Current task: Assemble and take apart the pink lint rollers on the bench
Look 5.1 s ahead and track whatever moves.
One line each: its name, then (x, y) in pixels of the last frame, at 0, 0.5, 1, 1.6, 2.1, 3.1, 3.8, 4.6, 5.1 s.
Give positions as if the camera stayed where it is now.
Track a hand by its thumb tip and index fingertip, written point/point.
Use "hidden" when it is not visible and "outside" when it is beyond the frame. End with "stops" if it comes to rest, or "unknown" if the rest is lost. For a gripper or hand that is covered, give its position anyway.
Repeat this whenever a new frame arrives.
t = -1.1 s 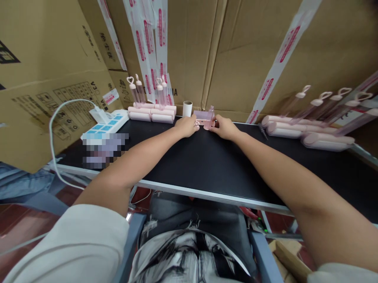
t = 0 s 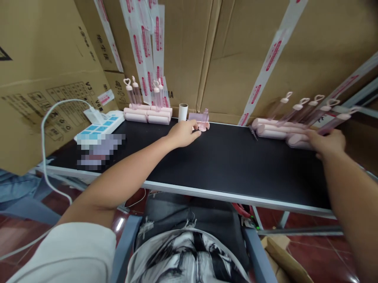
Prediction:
translucent purple roller cover: (300, 142) (292, 139) (209, 135) (244, 131) hidden hidden (230, 124) stops
purple handle with heart loop: (331, 130) (330, 135) (244, 115) (314, 103) (298, 107) (226, 124) (219, 141) hidden hidden
pink roller bracket: (305, 136) (300, 134) (220, 128) (278, 106) (264, 107) (203, 116) (194, 141) (206, 148) (206, 155)
white lint paper roll: hidden hidden hidden (264, 115) (252, 116) (191, 113) (194, 135) (204, 141) (204, 148)
left hand: (198, 133)/(196, 132) (208, 148)/(207, 143) (212, 144)/(209, 127) (242, 135)/(246, 125) (245, 130)/(252, 105) (208, 113)/(196, 113) (194, 146)/(197, 132) (203, 152)/(209, 141) (207, 158)/(207, 150)

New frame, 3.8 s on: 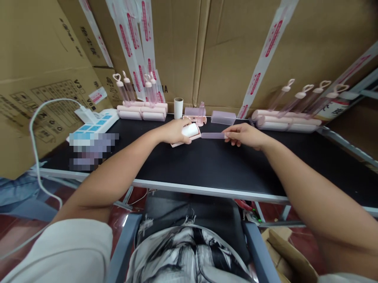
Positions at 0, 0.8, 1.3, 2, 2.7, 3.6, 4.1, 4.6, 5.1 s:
pink roller bracket: (189, 138) (200, 144) (200, 152) (199, 152) (198, 144) (198, 147) stops
white lint paper roll: (190, 130) (200, 137) (199, 144) (200, 142) (198, 121) (201, 129) (198, 115) (191, 97) (204, 105)
round pink end cap: hidden hidden hidden hidden (207, 118) (217, 130) (235, 129) hidden hidden
left hand: (189, 143)/(193, 127) (198, 148)/(205, 137) (203, 155)/(203, 146) (204, 154)/(208, 145) (202, 136)/(201, 114) (198, 139)/(203, 121) (199, 125)/(196, 113) (191, 100)/(197, 104) (206, 112)/(209, 105)
right hand: (220, 137)/(222, 136) (207, 148)/(209, 136) (204, 157)/(211, 143) (209, 150)/(214, 142) (207, 144)/(211, 138) (214, 135)/(213, 126) (231, 133)/(236, 133) (214, 125)/(212, 117) (216, 123)/(215, 116)

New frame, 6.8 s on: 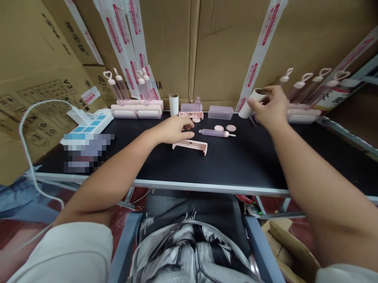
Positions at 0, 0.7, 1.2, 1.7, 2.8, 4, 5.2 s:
purple handle with heart loop: (216, 133) (216, 133) (216, 133) (216, 133) (212, 135) (228, 107) hidden
pink roller bracket: (191, 145) (227, 114) (226, 116) (226, 116) (220, 116) stops
white lint paper roll: (251, 104) (251, 110) (251, 110) (249, 112) hidden hidden (241, 104)
round pink end cap: (231, 128) (231, 128) (227, 125) (224, 121) stops
left hand: (192, 135)/(192, 131) (217, 113)/(218, 113) (219, 117)/(220, 115) (218, 124)/(216, 121) (206, 137)/(205, 134) (195, 114)/(188, 121) (215, 113)/(222, 100)
right hand: (247, 101)/(257, 90) (255, 101)/(253, 102) (231, 126)/(229, 129) (247, 108)/(257, 96) unknown

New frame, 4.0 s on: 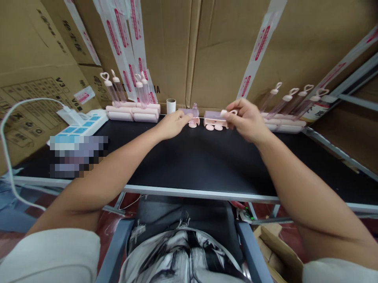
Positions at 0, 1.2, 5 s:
purple handle with heart loop: (224, 115) hidden (216, 110)
left hand: (192, 120)/(186, 126) (211, 120)/(218, 108) (187, 144)/(185, 146)
right hand: (219, 116)/(224, 115) (221, 123)/(222, 121) (271, 111)/(278, 111)

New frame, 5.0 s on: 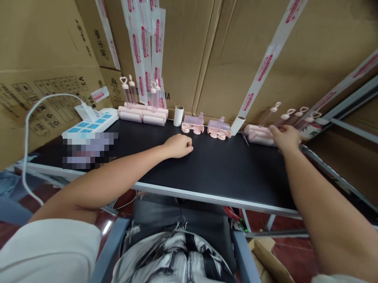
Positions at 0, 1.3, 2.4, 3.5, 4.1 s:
translucent purple roller cover: (261, 140) (193, 134) (201, 135) stops
purple handle with heart loop: (279, 123) (260, 115) (215, 129) (214, 158) (214, 158)
pink roller bracket: (262, 134) (230, 122) (194, 123) (213, 140) (214, 155)
white lint paper roll: hidden (224, 128) (184, 122) (204, 140) (206, 155)
left hand: (191, 148)/(189, 150) (192, 139)/(193, 127) (199, 127)/(190, 118) (209, 154)/(212, 132) (204, 159)/(208, 150)
right hand: (270, 126)/(277, 127) (235, 116)/(239, 127) (227, 130)/(222, 128) (212, 150)/(211, 138) (220, 160)/(218, 160)

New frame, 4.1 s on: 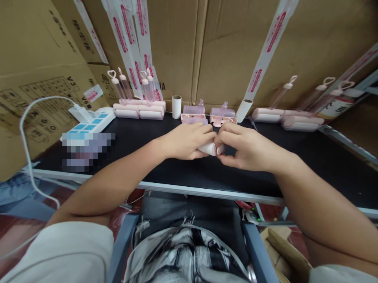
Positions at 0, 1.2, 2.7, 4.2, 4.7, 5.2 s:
pink roller bracket: (217, 147) (207, 138) (239, 156) stops
white lint paper roll: (207, 148) (186, 115) (196, 121) (206, 120) (213, 118) (202, 118)
round pink end cap: hidden hidden hidden (187, 115) (188, 145) (187, 145)
left hand: (205, 152)/(210, 142) (198, 117)/(193, 99) (194, 116)/(181, 105) (197, 108)/(180, 110) (194, 155)/(192, 140) (194, 106)/(184, 103)
right hand: (223, 153)/(220, 153) (219, 130)/(216, 126) (209, 133)/(202, 123) (213, 127)/(213, 120) (221, 121)/(222, 116) (210, 128)/(213, 117)

